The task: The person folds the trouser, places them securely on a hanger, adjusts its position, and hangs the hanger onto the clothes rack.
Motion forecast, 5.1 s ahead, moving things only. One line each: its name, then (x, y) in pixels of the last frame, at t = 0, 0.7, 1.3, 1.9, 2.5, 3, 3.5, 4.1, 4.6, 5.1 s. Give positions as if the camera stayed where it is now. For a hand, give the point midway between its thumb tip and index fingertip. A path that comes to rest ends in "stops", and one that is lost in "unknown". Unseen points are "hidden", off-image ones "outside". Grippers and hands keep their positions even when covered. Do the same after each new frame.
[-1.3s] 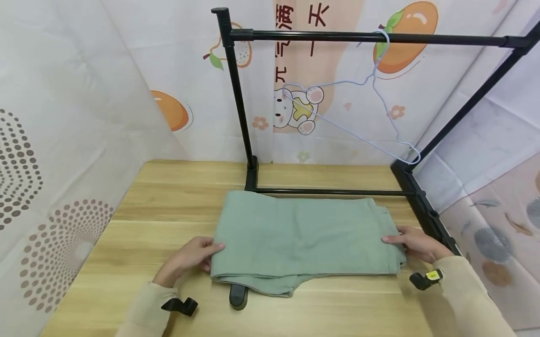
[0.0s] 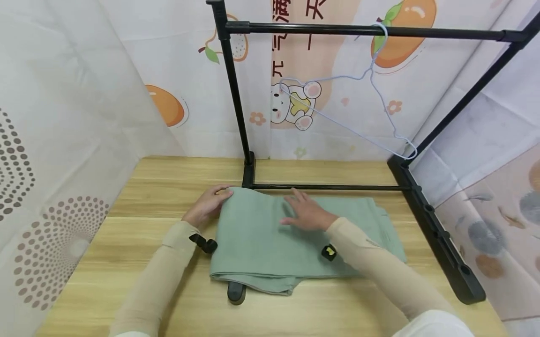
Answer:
left hand: (229, 190) (226, 189) (226, 194) (229, 214) (229, 216) (227, 249) (221, 251) (226, 199) (225, 193) (226, 221)
right hand: (282, 209) (334, 219) (319, 216) (296, 243) (356, 235) (312, 245) (369, 237) (321, 212) (354, 211) (384, 221)

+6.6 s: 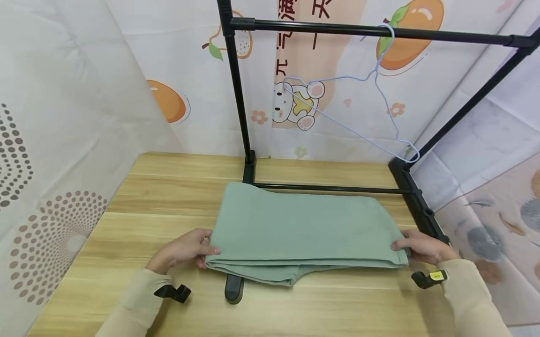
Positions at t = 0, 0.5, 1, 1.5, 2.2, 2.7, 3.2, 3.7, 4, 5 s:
left hand: (217, 253) (225, 237) (224, 201) (223, 206) (224, 213) stops
right hand: (389, 247) (391, 238) (386, 225) (387, 224) (390, 221) (392, 201) (395, 185) (397, 163) (397, 150) (392, 95)

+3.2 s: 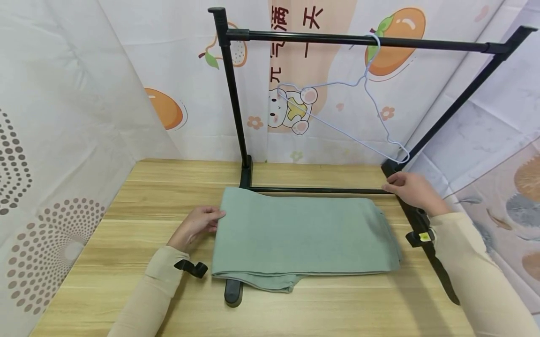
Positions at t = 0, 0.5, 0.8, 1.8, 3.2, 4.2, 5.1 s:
light blue wire hanger: (350, 109) (350, 109) (350, 109) (350, 109) (346, 112) (346, 109) (358, 97)
right hand: (386, 185) (388, 163) (387, 151) (380, 99) (354, 80) (349, 77) (369, 69)

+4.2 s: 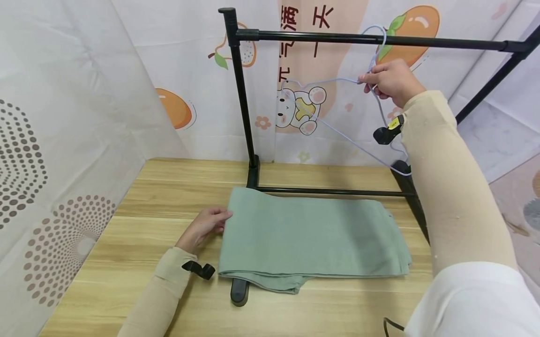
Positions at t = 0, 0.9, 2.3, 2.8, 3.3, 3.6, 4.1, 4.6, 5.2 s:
light blue wire hanger: (355, 110) (368, 97) (352, 184) (354, 209) (346, 215) (340, 217) (324, 220) (308, 222) (293, 227)
right hand: (360, 77) (380, 68) (363, 162) (367, 190) (356, 196) (351, 199) (336, 202) (321, 203) (308, 209)

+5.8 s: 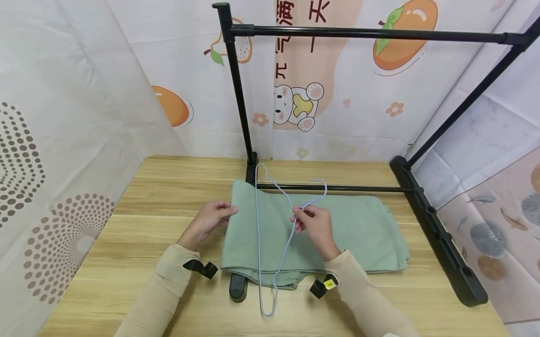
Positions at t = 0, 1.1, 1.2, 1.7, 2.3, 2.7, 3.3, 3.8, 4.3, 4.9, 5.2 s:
light green trousers: (310, 233) (321, 234) stops
left hand: (234, 212) (270, 221) (272, 227) (264, 265) (264, 208) (265, 213) (263, 215) (264, 217) (264, 231) (267, 244) (263, 218)
right hand: (292, 211) (285, 216) (285, 216) (284, 217) (281, 219) stops

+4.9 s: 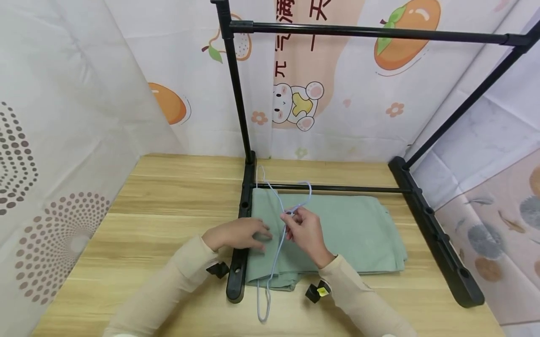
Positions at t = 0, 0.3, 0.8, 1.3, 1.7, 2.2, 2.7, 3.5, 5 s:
light green trousers: (324, 235) (323, 236) (323, 236) (323, 236) (323, 236) (323, 236) (323, 236) (323, 237) (313, 236)
light blue wire hanger: (273, 230) (271, 229) (264, 228) (250, 228) (247, 228) (242, 227) stops
left hand: (265, 245) (261, 219) (256, 199) (252, 197) (247, 196) (242, 196) (240, 196) (239, 196) (245, 192)
right hand: (279, 217) (277, 218) (261, 218) (245, 223) (249, 226) (264, 219) (272, 221) (273, 233) (255, 212)

